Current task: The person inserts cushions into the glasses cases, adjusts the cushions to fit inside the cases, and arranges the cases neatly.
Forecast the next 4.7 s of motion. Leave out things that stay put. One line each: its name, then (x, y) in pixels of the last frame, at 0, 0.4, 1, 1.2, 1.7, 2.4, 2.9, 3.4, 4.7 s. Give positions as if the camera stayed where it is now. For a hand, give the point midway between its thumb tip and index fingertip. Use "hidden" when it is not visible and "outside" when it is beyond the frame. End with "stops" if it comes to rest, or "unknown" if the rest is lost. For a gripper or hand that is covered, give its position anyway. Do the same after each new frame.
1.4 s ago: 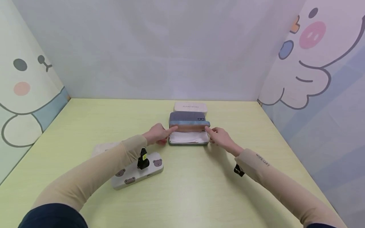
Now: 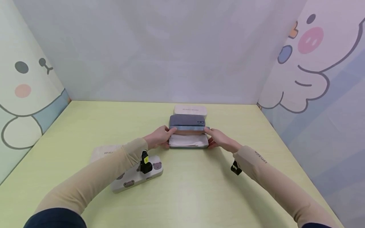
right hand: (206, 131) (205, 132) (205, 134) (205, 135) (206, 137) (205, 138) (205, 138) (206, 139) (205, 141)

